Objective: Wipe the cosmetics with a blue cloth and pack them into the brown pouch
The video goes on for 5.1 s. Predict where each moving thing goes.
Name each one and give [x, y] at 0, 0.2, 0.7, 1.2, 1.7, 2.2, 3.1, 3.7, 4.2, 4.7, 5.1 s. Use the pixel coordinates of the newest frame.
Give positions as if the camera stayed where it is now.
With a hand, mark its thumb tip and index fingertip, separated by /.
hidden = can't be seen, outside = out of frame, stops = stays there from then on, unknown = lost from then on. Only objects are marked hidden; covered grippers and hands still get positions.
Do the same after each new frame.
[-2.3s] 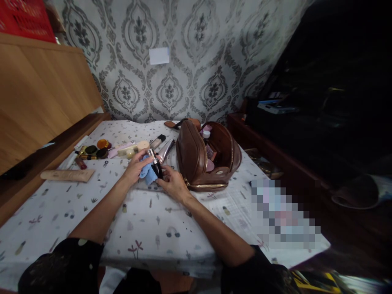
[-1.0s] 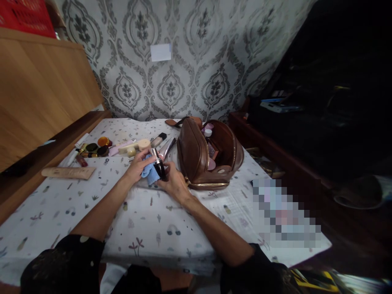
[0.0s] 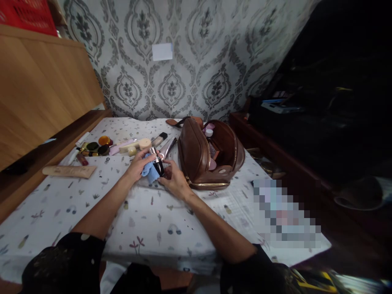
left hand: [157, 155]/[157, 152] [157, 154]/[157, 151] [157, 154]/[157, 151] [157, 155]/[158, 152] [158, 156]/[159, 153] [157, 155]/[158, 152] [158, 157]/[160, 154] [159, 160]/[161, 156] [159, 162]/[159, 156] [160, 163]/[159, 157] [163, 166]/[163, 160]
right hand: [158, 179]/[161, 162] [158, 179]/[160, 161] [159, 177]/[163, 160] [158, 179]/[163, 161] [156, 181]/[161, 162] [158, 180]/[160, 162] [155, 182]/[158, 166] [155, 180]/[160, 168] [156, 179]/[160, 174] stops

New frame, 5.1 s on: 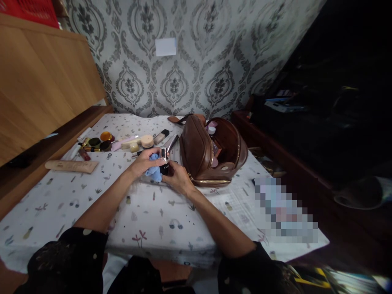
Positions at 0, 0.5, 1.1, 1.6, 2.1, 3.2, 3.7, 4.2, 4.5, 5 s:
blue cloth: [154, 170] [156, 172] [155, 168] [159, 176] [160, 176] [157, 172] [153, 170] [161, 166] [188, 146] [209, 142]
dark bottle with silver cap: [164, 162] [165, 162] [159, 155] [171, 159] [171, 160] [171, 163] [164, 168] [183, 154] [231, 124] [266, 104]
left hand: [166, 162]/[166, 156] [168, 162]/[169, 158] [161, 149]/[162, 154] [166, 152]/[169, 162] [163, 152]/[167, 163] [160, 150]/[160, 157] [157, 147]/[161, 160] [178, 143]/[174, 147] [208, 123]/[200, 133] [226, 150]/[226, 136]
right hand: [159, 176]/[164, 171] [160, 174]/[162, 167] [160, 169]/[162, 164] [166, 162]/[166, 161] [164, 163]/[167, 162] [162, 166]/[165, 160] [157, 173]/[160, 164] [183, 158]/[182, 149] [235, 123]/[224, 126] [264, 92]/[270, 105]

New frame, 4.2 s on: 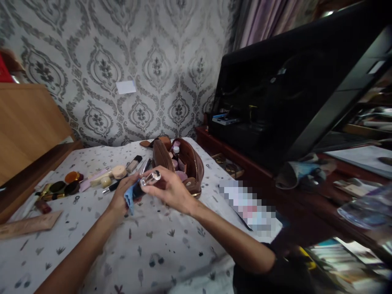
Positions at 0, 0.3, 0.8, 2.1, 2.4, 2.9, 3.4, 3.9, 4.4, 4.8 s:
blue cloth: [129, 198] [149, 173] [174, 162] [179, 169] [179, 168] [180, 170] [176, 165] [174, 165] hidden hidden
dark bottle with silver cap: [146, 182] [167, 154] [195, 131] [194, 132] [191, 133] [191, 134] [188, 136] [183, 143] [182, 152] [182, 153]
left hand: [141, 172]/[141, 175] [160, 152]/[159, 159] [188, 166]/[187, 154] [191, 170]/[190, 162] [191, 171]/[188, 164] [192, 172]/[190, 163] [182, 165]/[182, 163] [173, 163]/[176, 159] [174, 164]/[176, 162] [176, 166]/[179, 166]
right hand: [139, 189]/[142, 179] [165, 156]/[167, 155] [189, 125]/[199, 131] [189, 128]/[196, 131] [185, 129]/[194, 132] [185, 130]/[195, 134] [185, 132]/[191, 136] [181, 144]/[183, 139] [183, 149]/[180, 145] [182, 149]/[180, 145]

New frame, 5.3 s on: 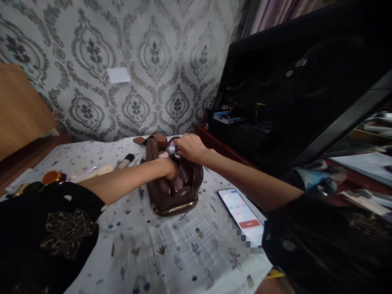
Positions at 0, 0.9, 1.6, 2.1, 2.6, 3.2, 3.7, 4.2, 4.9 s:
blue cloth: hidden [173, 162] [116, 200] [113, 199] [110, 202] [106, 207] [86, 199] stops
left hand: [170, 184]/[173, 180] [179, 158]/[178, 160] [125, 187]/[127, 190] [112, 204]/[119, 198] [115, 199]/[118, 196] [105, 196]/[110, 192] [78, 193]/[80, 179] [78, 192]/[87, 182] [76, 188]/[79, 187]
right hand: [179, 151]/[176, 146] [182, 145]/[180, 147] [143, 242]/[146, 245] [100, 210]/[102, 218] [92, 223]/[101, 226] [93, 222]/[102, 224] [92, 223]/[101, 225] [90, 225]/[100, 226] [91, 226]/[100, 228]

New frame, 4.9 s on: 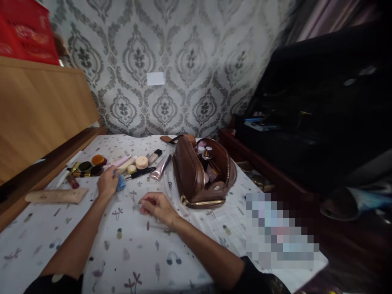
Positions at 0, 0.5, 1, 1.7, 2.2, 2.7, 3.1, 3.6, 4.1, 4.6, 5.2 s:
blue cloth: [121, 182] [115, 184] [126, 183] [130, 194] [136, 204] [142, 215] [140, 212] [143, 211] [146, 208] [142, 195] [135, 185]
cream tube with white cap: [126, 166] [124, 168] [137, 182] [144, 186] [142, 192] [147, 188] [147, 187] [155, 188] [154, 186] [156, 187] [152, 197]
left hand: [117, 171]/[118, 171] [115, 168]/[114, 172] [124, 167]/[126, 169] [137, 174]/[132, 180] unknown
right hand: [136, 202]/[140, 206] [136, 201]/[140, 206] [139, 199]/[141, 193] [141, 209]/[142, 190] [141, 210]/[142, 192] [142, 203]/[144, 189] [143, 201]/[144, 186] [150, 187]/[150, 183] [150, 189]/[153, 181] [157, 181]/[158, 176] [147, 193]/[147, 190]

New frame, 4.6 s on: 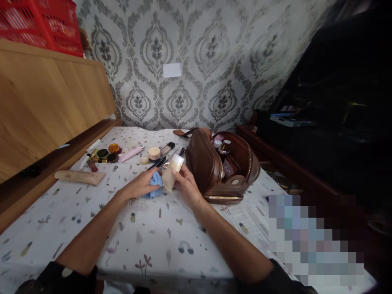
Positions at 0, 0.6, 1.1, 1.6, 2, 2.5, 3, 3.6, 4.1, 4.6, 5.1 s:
blue cloth: [155, 184] [149, 172] [149, 177] [150, 175] [148, 174] [150, 177] [146, 175] [150, 178] [151, 175] [148, 176] [150, 174]
cream tube with white cap: [171, 173] [167, 182] [165, 184] [164, 178] [164, 175] [162, 180] [161, 178] [166, 176] stops
left hand: [158, 186]/[161, 177] [155, 169]/[159, 157] [159, 172]/[162, 165] [158, 170]/[158, 164] [156, 168]/[158, 165] [159, 168]/[157, 166] [154, 169]/[154, 163] [157, 172]/[160, 163] [158, 169]/[156, 162] [154, 170]/[155, 162] [151, 173]/[155, 155]
right hand: [172, 170]/[172, 166] [161, 180]/[161, 178] [157, 187]/[158, 182] [162, 175]/[156, 174] [160, 179]/[161, 170] [165, 186]/[162, 176] [163, 187]/[161, 175] [163, 181]/[164, 169] [163, 181]/[163, 170] [168, 169]/[162, 174] [169, 168]/[163, 173]

